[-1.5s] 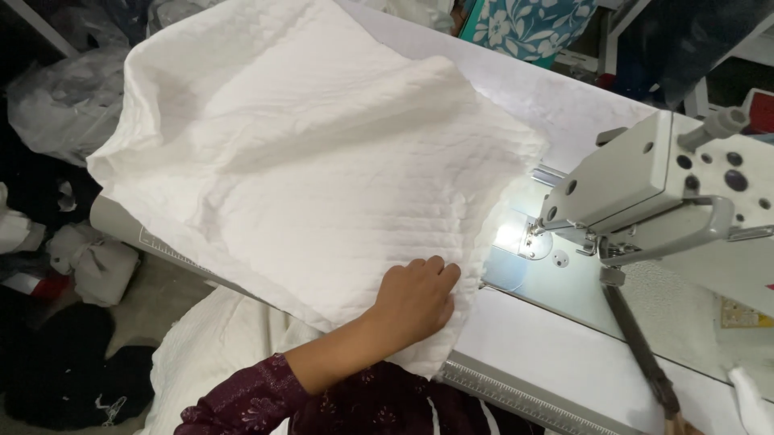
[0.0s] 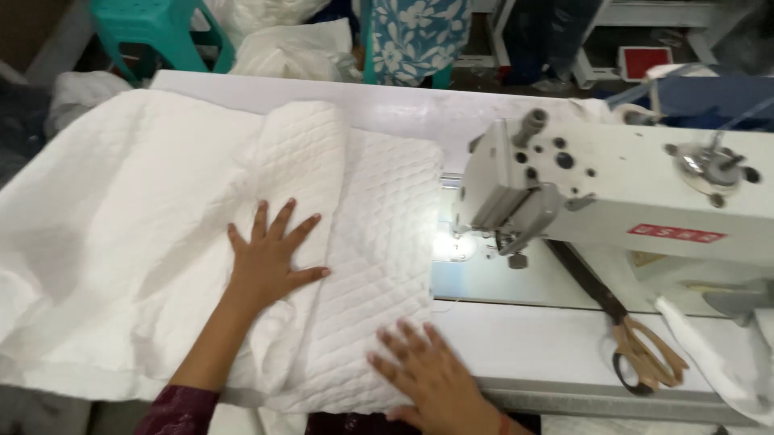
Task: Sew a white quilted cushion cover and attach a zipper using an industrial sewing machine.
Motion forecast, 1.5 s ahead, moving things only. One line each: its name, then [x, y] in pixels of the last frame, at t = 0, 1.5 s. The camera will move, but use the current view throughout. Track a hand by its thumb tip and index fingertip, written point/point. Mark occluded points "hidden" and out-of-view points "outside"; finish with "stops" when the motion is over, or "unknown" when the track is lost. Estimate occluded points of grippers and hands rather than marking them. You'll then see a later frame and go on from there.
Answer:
white quilted cushion cover: [218, 248] [306, 272]
left hand: [326, 275]/[312, 219] outside
right hand: [389, 387]/[385, 331] outside

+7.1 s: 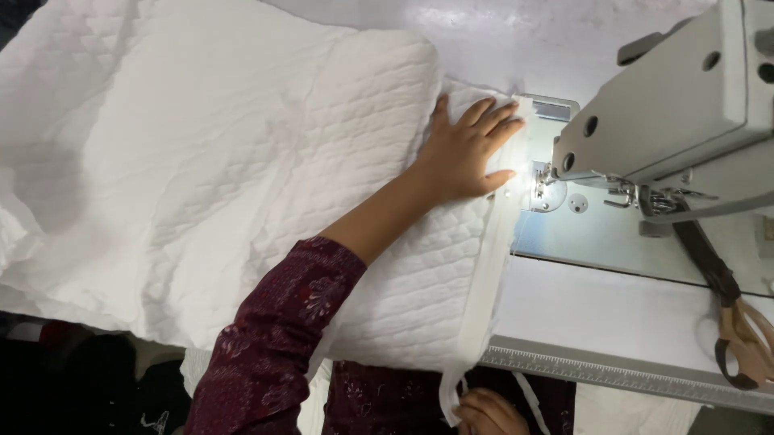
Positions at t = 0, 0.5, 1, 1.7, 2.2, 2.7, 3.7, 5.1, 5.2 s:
white quilted cushion cover: [248, 181] [252, 182] [250, 186] [276, 171] [277, 171] [283, 171] [289, 176] [282, 185] [271, 187]
white zipper: [490, 266] [491, 294] [498, 289] [509, 281] [508, 283] [508, 281] [504, 270] [505, 272] [493, 272]
left hand: [510, 177]/[519, 123] [497, 269]/[507, 210] [502, 268]/[506, 209] [512, 260]/[512, 203] [511, 258]/[509, 200] [513, 255]/[513, 196] [511, 235]/[503, 185] [454, 365]/[493, 353] [457, 367]/[487, 356]

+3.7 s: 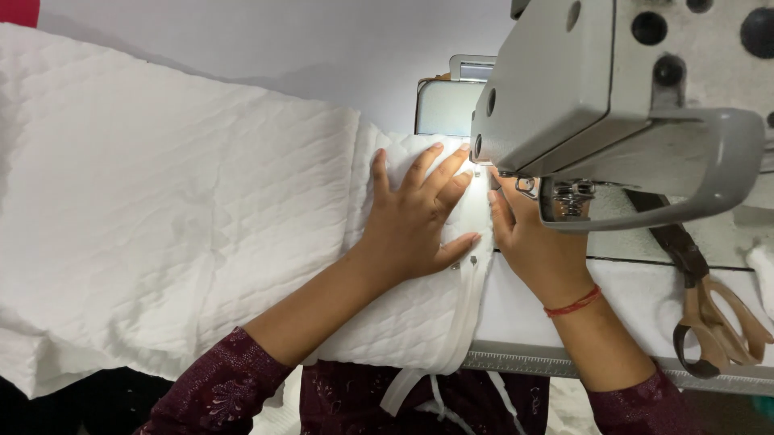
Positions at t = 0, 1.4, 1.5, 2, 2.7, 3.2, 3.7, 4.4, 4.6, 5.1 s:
white quilted cushion cover: [206, 211] [201, 221] [203, 214] [203, 269] [213, 296] [168, 323] [180, 299] [193, 257] [194, 249] [208, 226]
white zipper: [469, 278] [473, 278] [467, 268] [427, 313] [430, 325] [423, 368] [442, 350] [453, 315] [458, 292] [479, 238]
left hand: [475, 237]/[461, 179] [428, 377]/[464, 368] [430, 380]/[457, 372] outside outside outside outside outside outside [448, 414]/[456, 418]
right hand: [495, 193]/[496, 173] [464, 370]/[456, 357] [451, 358]/[446, 338] outside/[387, 415] outside/[394, 411] [436, 398]/[425, 395] [447, 389]/[440, 392] [467, 372]/[449, 364] [479, 343]/[457, 329] [501, 284]/[477, 266]

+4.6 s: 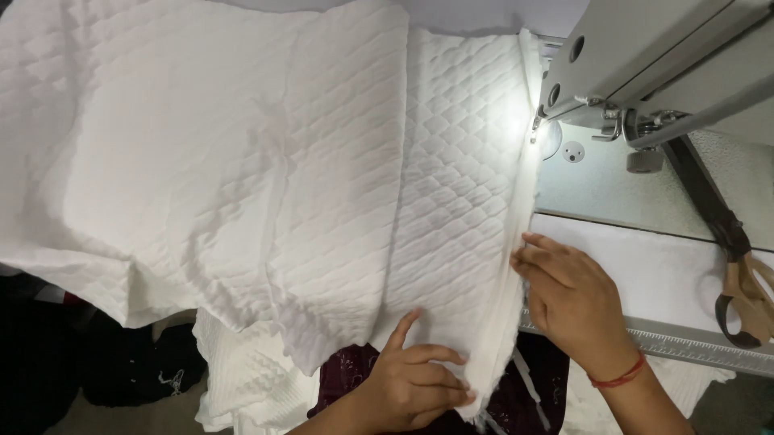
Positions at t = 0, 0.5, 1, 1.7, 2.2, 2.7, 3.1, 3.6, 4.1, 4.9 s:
white quilted cushion cover: [266, 175] [297, 141] [285, 128] [274, 128] [267, 131] [264, 136] [267, 136] [277, 128] [274, 113] [313, 45]
white zipper: [515, 230] [549, 166] [555, 120] [533, 129] [541, 140] [538, 139] [537, 138] [542, 129] [529, 108] [530, 15]
left hand: [463, 401]/[467, 403] [503, 343]/[514, 345] [434, 279]/[443, 273] [449, 303]/[464, 293] [461, 324]/[473, 298] [459, 312]/[468, 302] [462, 317]/[469, 308] [457, 315]/[465, 305] [460, 312]/[459, 305] [506, 209]/[505, 187]
right hand: [536, 278]/[515, 263] [560, 221]/[537, 202] [398, 347]/[388, 330] [412, 393]/[401, 377] [501, 301]/[497, 289] [483, 308]/[484, 301] [485, 312]/[484, 306] [486, 312]/[488, 307] [500, 310]/[490, 298] [549, 199]/[527, 180]

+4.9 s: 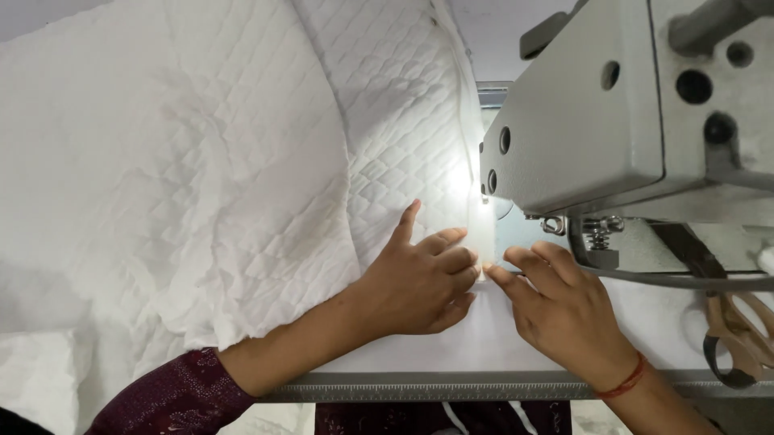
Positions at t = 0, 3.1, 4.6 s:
white quilted cushion cover: [236, 181] [213, 195] [213, 195]
white zipper: [472, 133] [415, 151] [415, 151]
large tailor's scissors: [711, 275] [623, 303] [772, 353]
left hand: [470, 301]/[469, 274] [528, 375]/[546, 359] [543, 302]/[549, 303]
right hand: [514, 287]/[491, 268] [622, 345]/[634, 312] [595, 214]/[570, 222]

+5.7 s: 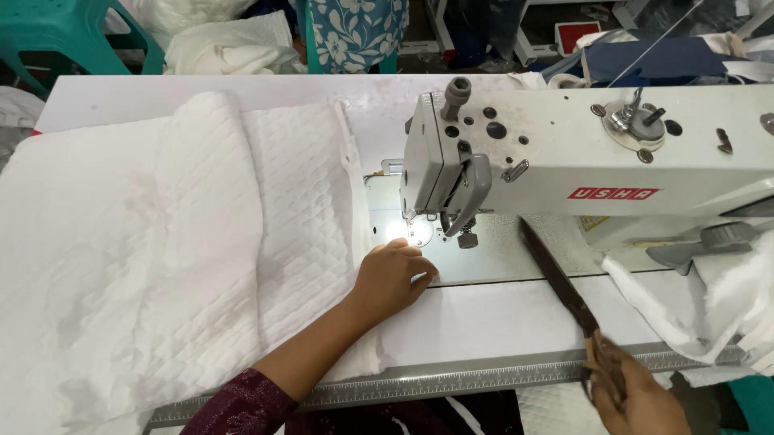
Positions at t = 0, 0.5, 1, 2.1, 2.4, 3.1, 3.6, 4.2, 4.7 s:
white quilted cushion cover: [187, 266] [187, 266] [187, 266] [187, 266] [187, 266] [187, 266] [187, 266] [187, 266] [168, 257]
white zipper: [360, 230] [360, 230] [360, 230] [360, 230] [360, 230] [360, 230] [360, 230] [360, 230] [347, 291]
large tailor's scissors: [591, 332] [556, 347] [523, 361] [547, 259] stops
left hand: [431, 276]/[431, 276] [429, 276]/[428, 276] [415, 245]/[412, 247] [397, 223]/[394, 219] [397, 226]/[390, 223] [397, 226]/[386, 228] [399, 237]/[401, 227] [348, 185]/[344, 166] [288, 278]/[270, 216]

